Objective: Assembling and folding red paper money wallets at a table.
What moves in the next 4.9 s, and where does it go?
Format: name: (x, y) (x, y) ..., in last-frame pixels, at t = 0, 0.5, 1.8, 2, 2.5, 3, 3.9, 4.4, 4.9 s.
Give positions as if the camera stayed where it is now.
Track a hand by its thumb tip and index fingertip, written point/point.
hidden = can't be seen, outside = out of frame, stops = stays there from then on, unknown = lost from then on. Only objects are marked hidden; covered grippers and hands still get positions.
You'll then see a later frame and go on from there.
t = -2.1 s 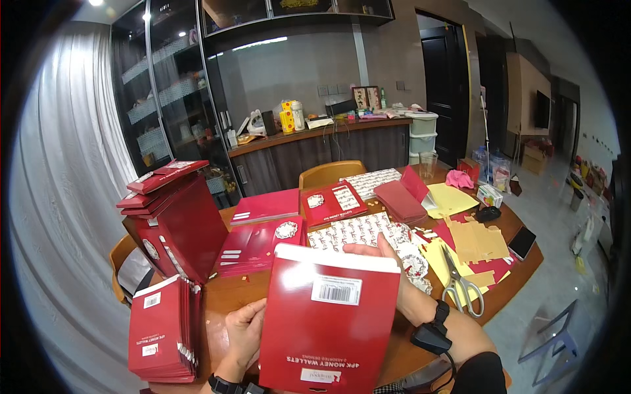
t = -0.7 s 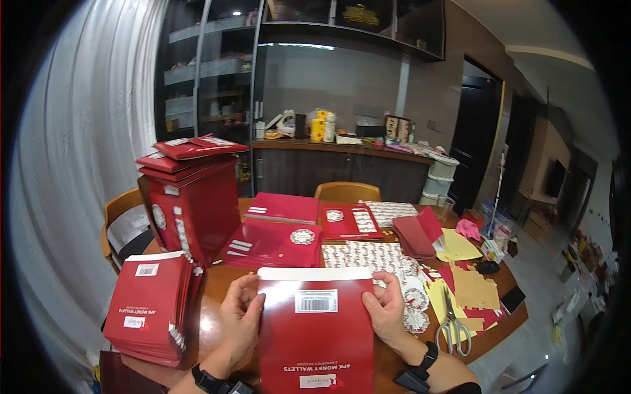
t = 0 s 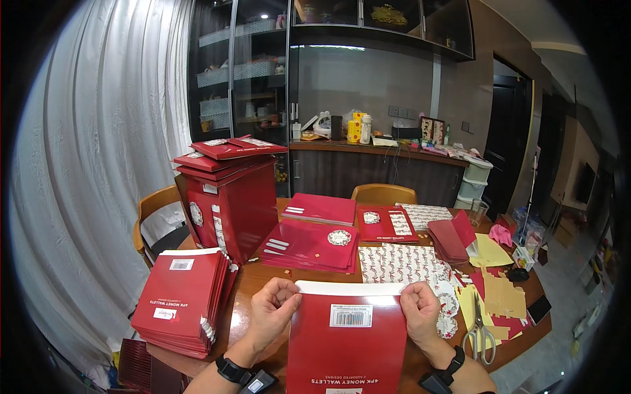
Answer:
red money wallet package with barcode: (347, 349) (344, 357) (342, 361) (344, 364) (345, 370) (355, 368) (353, 372) (350, 373) (347, 374)
left hand: (300, 296)/(297, 291) (293, 295)/(289, 300) (298, 301)/(302, 296) (303, 305)/(308, 300) (309, 301)/(314, 298) (325, 314)/(339, 305) (328, 315)/(342, 309) (326, 312)/(339, 314) (320, 305)/(328, 315)
right hand: (403, 296)/(404, 294) (403, 296)/(398, 303) (397, 309)/(384, 301) (393, 309)/(386, 303) (374, 314)/(374, 308) (386, 317)/(388, 310) (363, 316)/(364, 308) (354, 319)/(357, 320) (365, 317)/(369, 314)

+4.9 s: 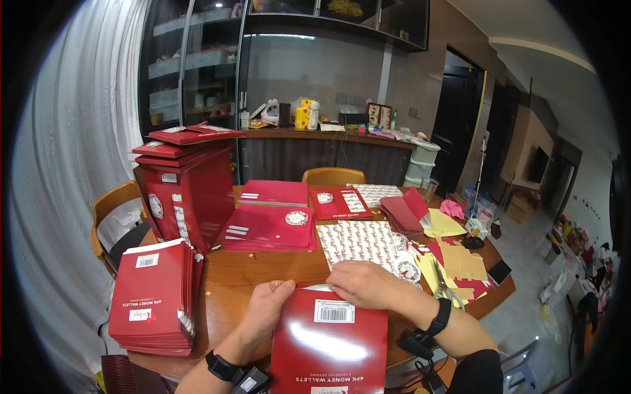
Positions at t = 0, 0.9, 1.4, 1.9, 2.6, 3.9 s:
left hand: (291, 282)/(300, 292) (286, 281)/(297, 291) (302, 291)/(312, 285) (302, 291)/(314, 288) (302, 292)/(316, 291) (292, 296)/(313, 298)
right hand: (336, 289)/(339, 286) (375, 294)/(378, 291) (340, 270)/(345, 284) (322, 281)/(323, 293) (320, 287)/(323, 294) (317, 296)/(322, 296)

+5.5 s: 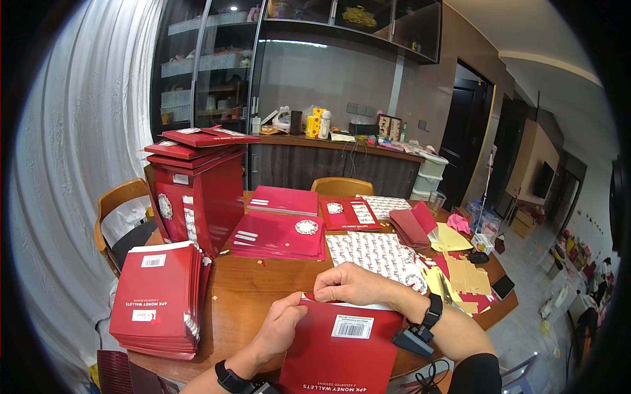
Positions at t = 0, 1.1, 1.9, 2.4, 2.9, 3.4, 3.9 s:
left hand: (302, 307)/(317, 307) (300, 305)/(306, 293) (300, 305)/(306, 292) (300, 306)/(307, 295) (296, 304)/(302, 296) (290, 306)/(297, 297) (286, 307)/(294, 297)
right hand: (315, 298)/(321, 304) (321, 301)/(332, 299) (313, 302)/(333, 300) (314, 303)/(334, 301) (345, 306)/(346, 309) (350, 309)/(353, 311) (360, 312)/(364, 315)

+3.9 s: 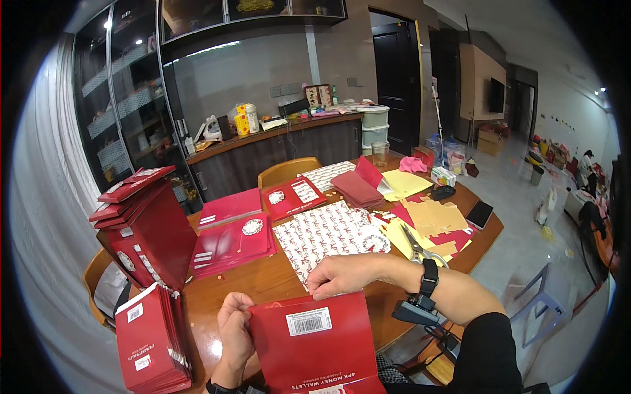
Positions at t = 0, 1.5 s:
red money wallet package with barcode: (315, 351) (275, 366)
left hand: (247, 317)/(248, 305) (213, 331)/(214, 325)
right hand: (317, 299)/(324, 300) (285, 310)/(300, 312)

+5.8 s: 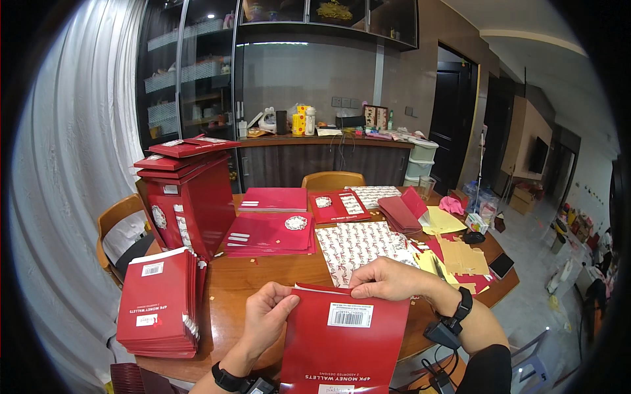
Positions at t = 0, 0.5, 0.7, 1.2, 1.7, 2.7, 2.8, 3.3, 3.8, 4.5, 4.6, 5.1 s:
red money wallet package with barcode: (344, 344) (344, 346) (344, 346) (336, 347) (333, 350) (336, 354) stops
left hand: (294, 298)/(295, 295) (291, 300)/(292, 295) (292, 301)/(291, 297) (291, 304)/(289, 297) (294, 307)/(295, 283) (299, 312)/(297, 307) (298, 311)/(295, 307) (289, 308)/(286, 306) (287, 308)/(282, 305) (288, 305)/(286, 299) (291, 304)/(289, 296) (316, 312)/(316, 304)
right hand: (353, 294)/(356, 296) (358, 302)/(361, 298) (355, 300)/(354, 288) (350, 310)/(348, 295) (345, 309)/(347, 298) (344, 310)/(345, 307) (342, 310)/(345, 307) (338, 311)/(345, 308) (335, 313)/(340, 310) (332, 312)/(340, 309) (332, 312)/(340, 309) (325, 307)/(332, 305)

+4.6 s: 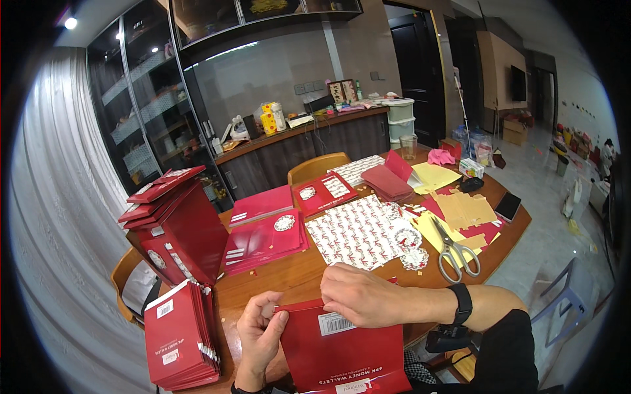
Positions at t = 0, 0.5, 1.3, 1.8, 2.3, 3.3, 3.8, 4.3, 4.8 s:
red money wallet package with barcode: (344, 347) (345, 347) (343, 349) (345, 349) (346, 350) (347, 351) (354, 323) (352, 341) (345, 355)
left hand: (286, 310)/(282, 302) (313, 312)/(310, 304) (305, 314)/(302, 314) (305, 316)/(303, 314) (306, 316)/(301, 317) (304, 322)/(302, 320) (297, 315)/(294, 316) (296, 318)/(297, 315) (307, 326)/(302, 321)
right hand: (328, 308)/(335, 304) (323, 304)/(330, 300) (358, 280)/(359, 283) (388, 278)/(385, 279) (380, 280)/(385, 291) (378, 298)/(383, 300) (359, 299)/(362, 296) (367, 303)/(363, 299) (386, 302)/(385, 301)

